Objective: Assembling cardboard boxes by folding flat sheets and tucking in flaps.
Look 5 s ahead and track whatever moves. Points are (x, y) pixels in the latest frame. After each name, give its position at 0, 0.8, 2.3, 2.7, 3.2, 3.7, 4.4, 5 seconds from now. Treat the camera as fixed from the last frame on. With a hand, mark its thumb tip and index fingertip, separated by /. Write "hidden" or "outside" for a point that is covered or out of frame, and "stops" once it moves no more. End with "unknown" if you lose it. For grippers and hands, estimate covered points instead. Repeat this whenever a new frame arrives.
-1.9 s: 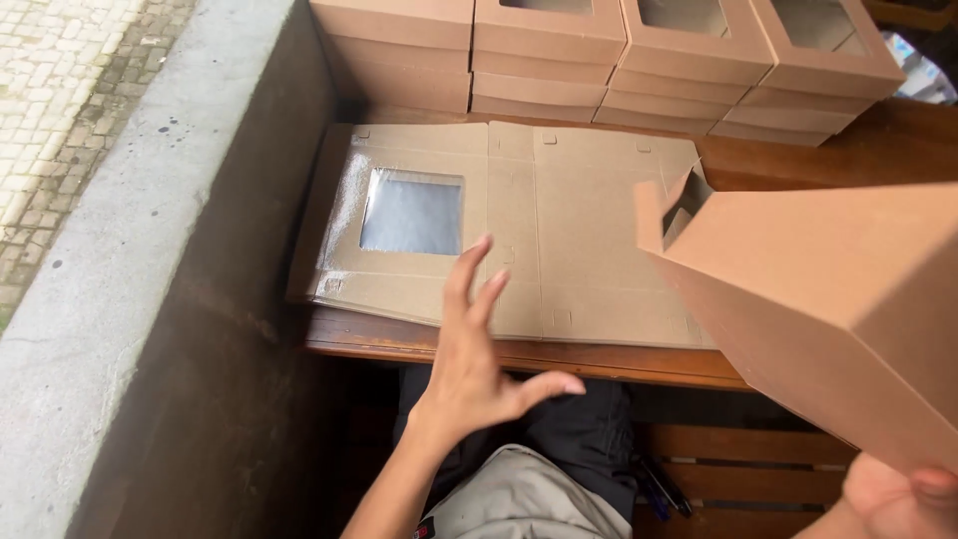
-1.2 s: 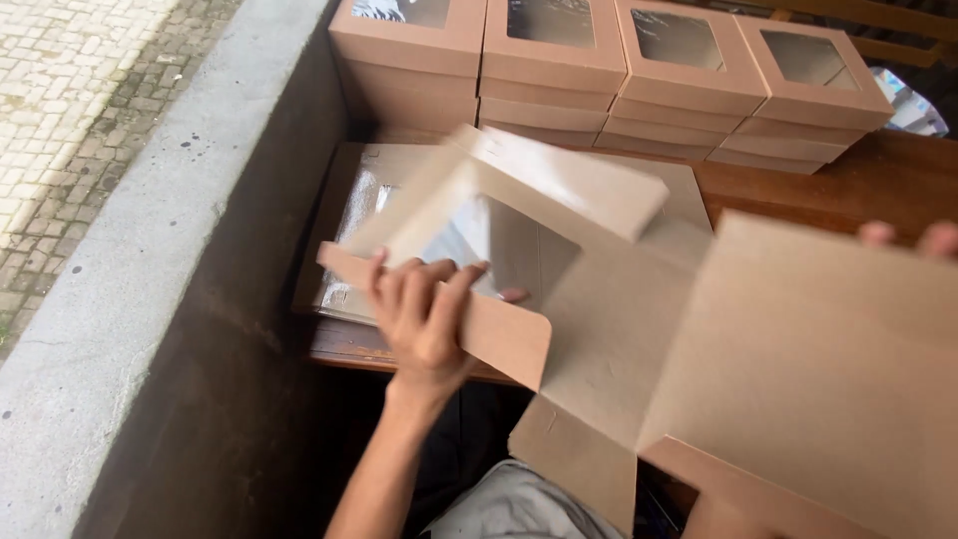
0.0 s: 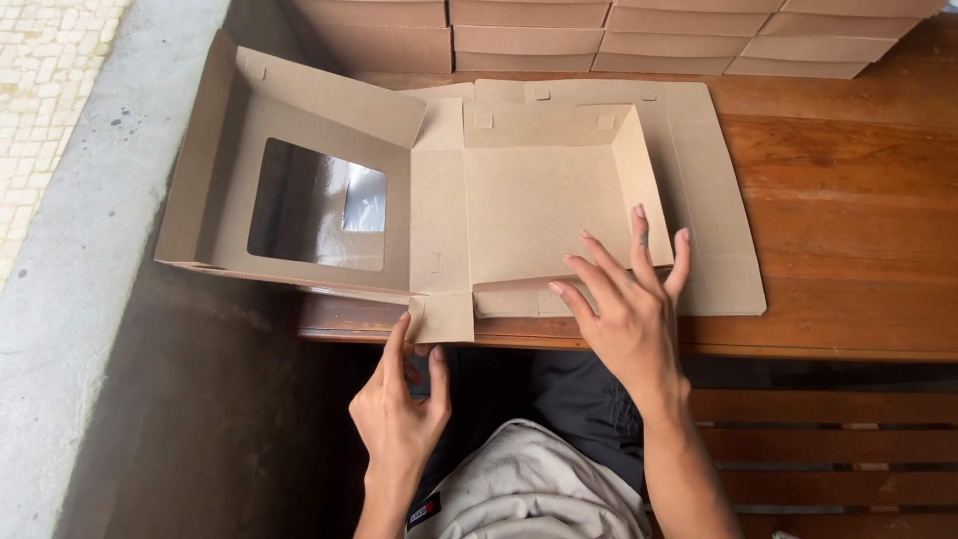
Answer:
brown cardboard box with window lid: (427, 210) (460, 192) (488, 210) (482, 208) (492, 215) (476, 221) stops
left hand: (433, 350)/(405, 316) (463, 289)/(462, 264) (466, 283)/(487, 297) (502, 297)/(515, 300) (523, 283)/(520, 306) (516, 314)/(508, 326) (494, 297)/(534, 302) (513, 321)/(515, 294)
right hand: (550, 282)/(566, 264) (525, 282)/(526, 266) (552, 283)/(522, 292) (533, 294)/(533, 301) (574, 304)/(566, 328) (553, 275)/(521, 296) (533, 293)/(518, 312) (539, 312)/(532, 317)

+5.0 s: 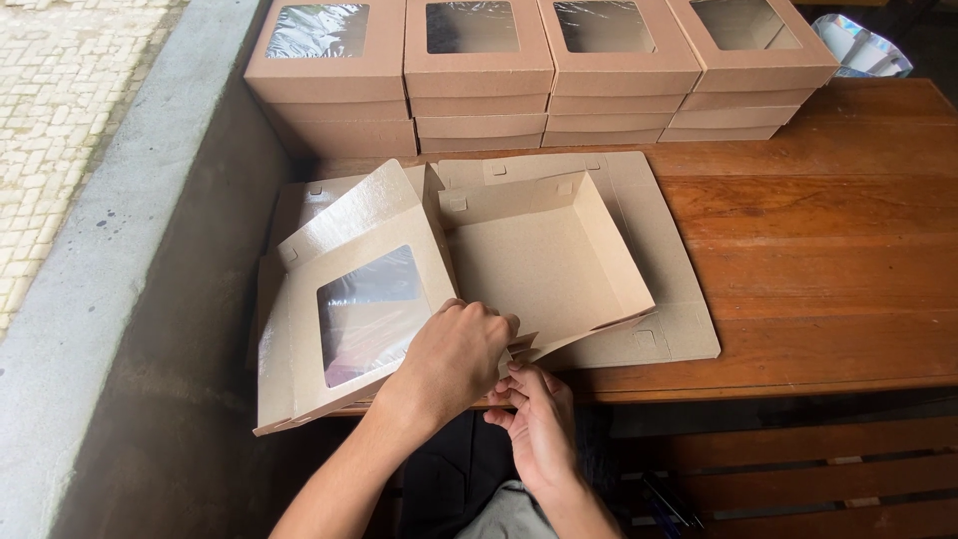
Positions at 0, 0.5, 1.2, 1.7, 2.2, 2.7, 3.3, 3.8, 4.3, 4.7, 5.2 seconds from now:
left hand: (490, 378)/(489, 352) (481, 381)/(486, 358) (485, 386)/(480, 367) (489, 375)/(482, 371) (493, 388)/(495, 371) (492, 382)/(495, 350) (478, 364)/(500, 342) (481, 383)/(508, 353) (504, 360)/(504, 331) (521, 367)/(517, 330) (528, 360)/(515, 312)
right hand: (513, 367)/(507, 373) (511, 368)/(505, 375) (502, 357)/(506, 381) (504, 356)/(505, 371) (502, 356)/(508, 384) (502, 350)/(504, 375) (500, 345)/(501, 364) (500, 348)/(500, 362) (505, 348)/(495, 369) (507, 350)/(505, 384) (552, 333)/(524, 347)

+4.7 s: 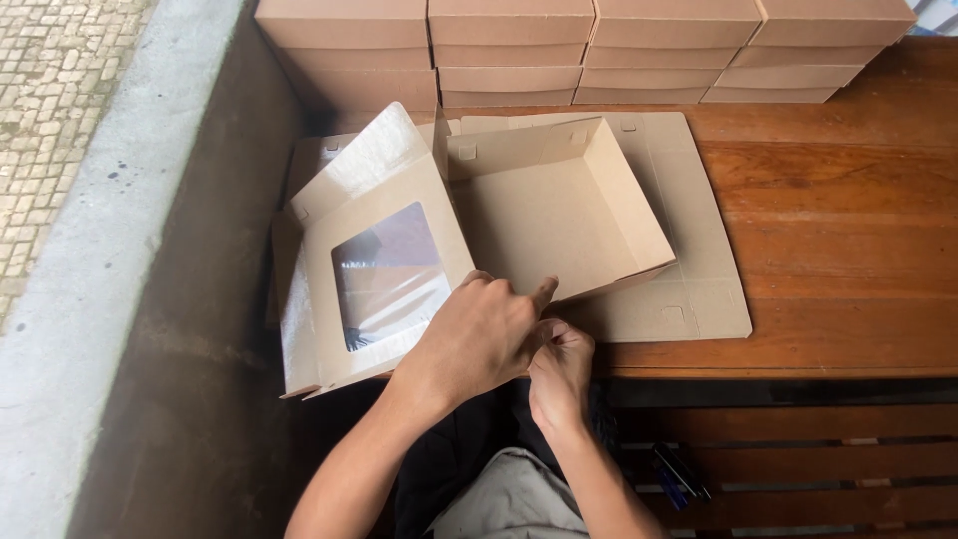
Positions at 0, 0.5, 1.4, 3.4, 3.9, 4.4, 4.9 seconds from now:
brown cardboard box with window lid: (464, 237) (462, 231) (471, 252) hidden (725, 273) (607, 238) (570, 231)
left hand: (544, 333)/(541, 295) (550, 325)/(539, 275) (455, 338)/(516, 307) (552, 225)/(637, 202) (519, 379)/(505, 283) (508, 356)/(505, 326) (506, 321)/(508, 285)
right hand: (527, 314)/(524, 348) (579, 300)/(548, 313) (620, 319)/(739, 261) unknown

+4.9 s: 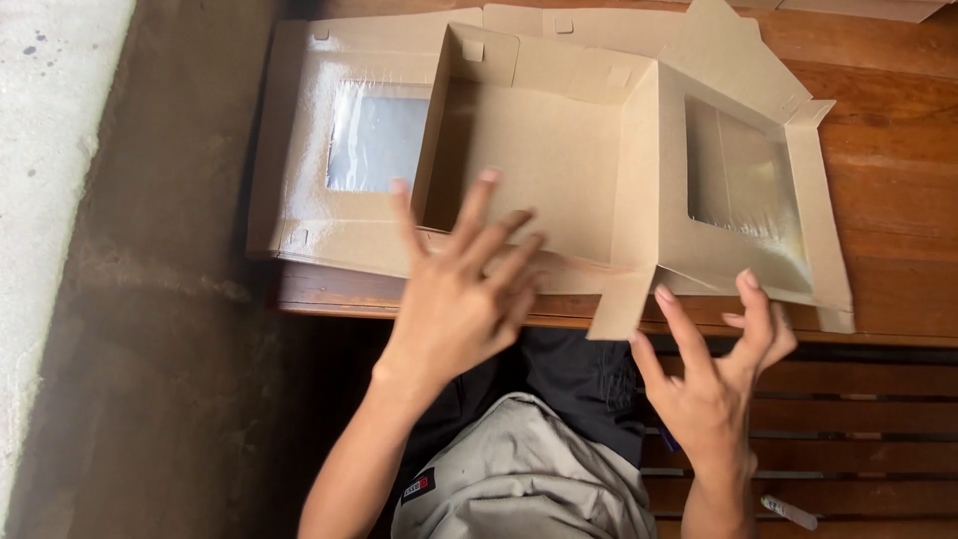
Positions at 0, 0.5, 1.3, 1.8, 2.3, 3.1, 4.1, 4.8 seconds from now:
brown cardboard box with window lid: (621, 172) (632, 164) (612, 162) (607, 166) (613, 166) (610, 169) (611, 168) (646, 214)
left hand: (535, 279)/(541, 236) (511, 285)/(547, 281) (542, 276)/(590, 246) (542, 267)/(552, 267) (553, 272)/(582, 259) (541, 276)/(577, 265) (565, 292)/(579, 267) (638, 342)/(639, 313)
right hand: (637, 327)/(661, 297) (668, 282)/(670, 300) (637, 355)/(612, 367) (567, 276)/(558, 284) (573, 265)/(574, 279) (584, 275)/(579, 275) (603, 261)/(580, 277) (772, 294)/(810, 245)

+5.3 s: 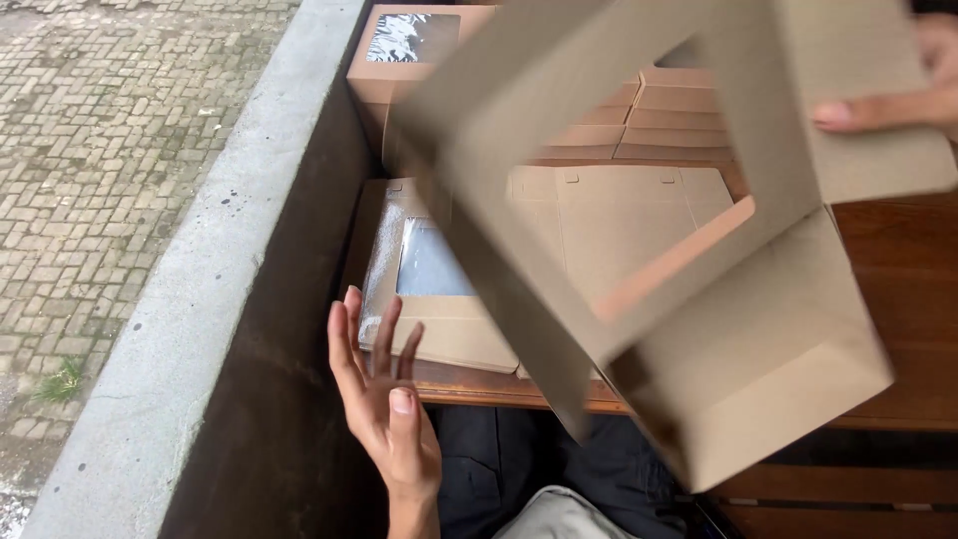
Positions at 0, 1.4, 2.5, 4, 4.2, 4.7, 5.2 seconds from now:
brown cardboard box with window lid: (674, 240) (644, 237) (624, 260) (620, 260) (618, 257) (618, 260) (609, 259)
left hand: (405, 395)/(339, 311) (591, 323)/(593, 297) (576, 418)/(597, 416) (581, 411)/(593, 401) (575, 401)/(599, 399) (548, 406)/(600, 396) (569, 422)/(559, 417)
right hand: (792, 117)/(776, 92) (657, 359)/(647, 361) (592, 423)/(574, 430) (590, 418)/(588, 438) (589, 414)/(594, 440) (594, 411)/(592, 424) (587, 405)/(589, 437)

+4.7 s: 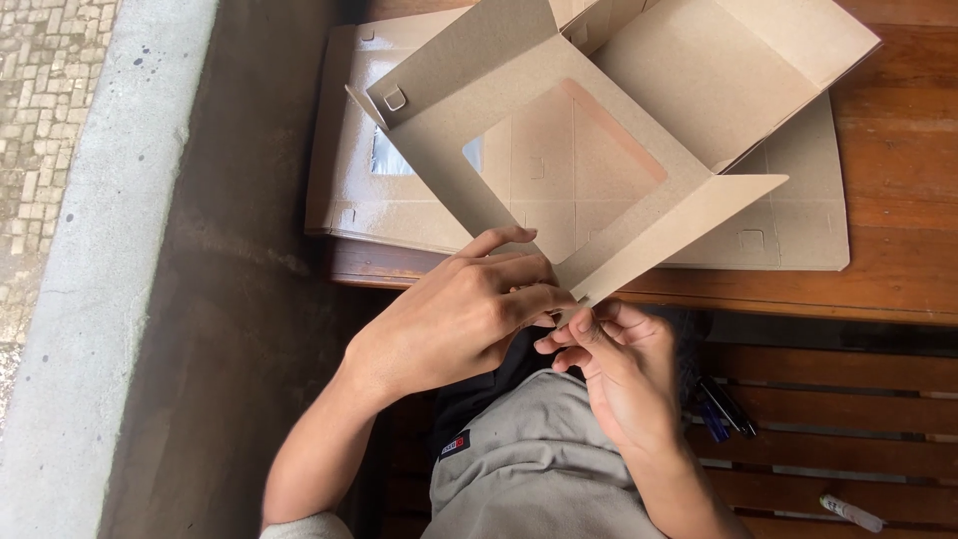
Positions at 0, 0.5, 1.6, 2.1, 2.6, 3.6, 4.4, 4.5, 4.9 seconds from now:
brown cardboard box with window lid: (617, 127) (603, 128) (567, 203) (545, 132) (520, 144) (497, 142) (499, 123) stops
left hand: (512, 312)/(573, 302) (534, 330)/(522, 325) (472, 355)/(500, 331) (554, 219)/(566, 208) (628, 259)/(637, 239) (747, 265)/(766, 198) (641, 254)/(693, 230) (639, 270)/(689, 233) (659, 300)/(692, 217)
right hand: (574, 314)/(572, 327) (563, 309)/(567, 341) (806, 160)/(744, 101) (866, 213)/(846, 226) (743, 259)/(715, 263) (706, 265)/(712, 275) (672, 257)/(670, 259) (669, 249)/(665, 257) (665, 244)/(659, 250)

